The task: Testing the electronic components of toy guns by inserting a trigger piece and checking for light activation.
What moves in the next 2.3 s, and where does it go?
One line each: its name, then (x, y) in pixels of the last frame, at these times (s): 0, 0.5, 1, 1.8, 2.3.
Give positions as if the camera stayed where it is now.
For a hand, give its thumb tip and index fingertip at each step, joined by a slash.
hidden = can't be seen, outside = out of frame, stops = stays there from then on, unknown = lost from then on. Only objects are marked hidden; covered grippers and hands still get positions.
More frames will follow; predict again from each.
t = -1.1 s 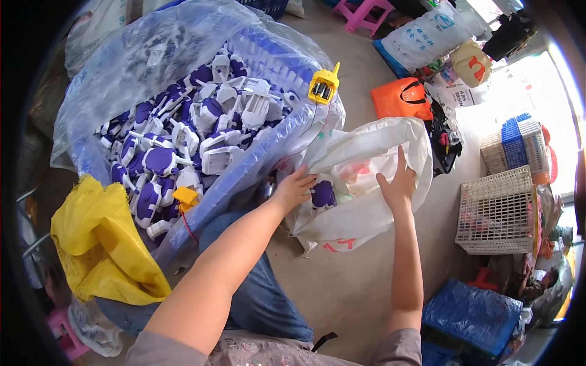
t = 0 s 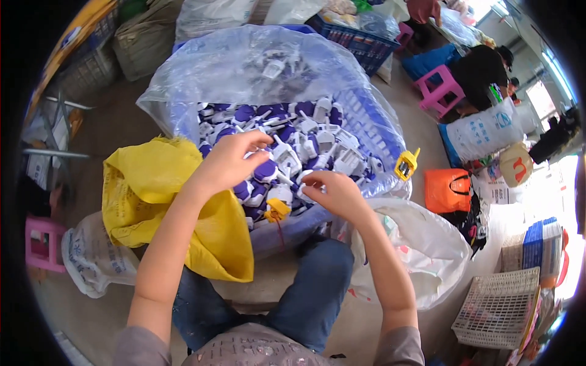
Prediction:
yellow tester piece with red wire: (277, 210) (276, 214) (302, 170) (263, 170) (246, 189)
purple and white toy gun body: (266, 171) (257, 168) (262, 173) (239, 164) (240, 172)
left hand: (267, 160)/(270, 146) (247, 175)/(252, 159) (251, 181)/(267, 163) (232, 130)/(252, 138) (235, 143)/(251, 153)
right hand: (306, 194)/(308, 185) (275, 211)/(279, 199) (319, 162)/(307, 153) (276, 157)/(279, 158) (249, 168)/(256, 174)

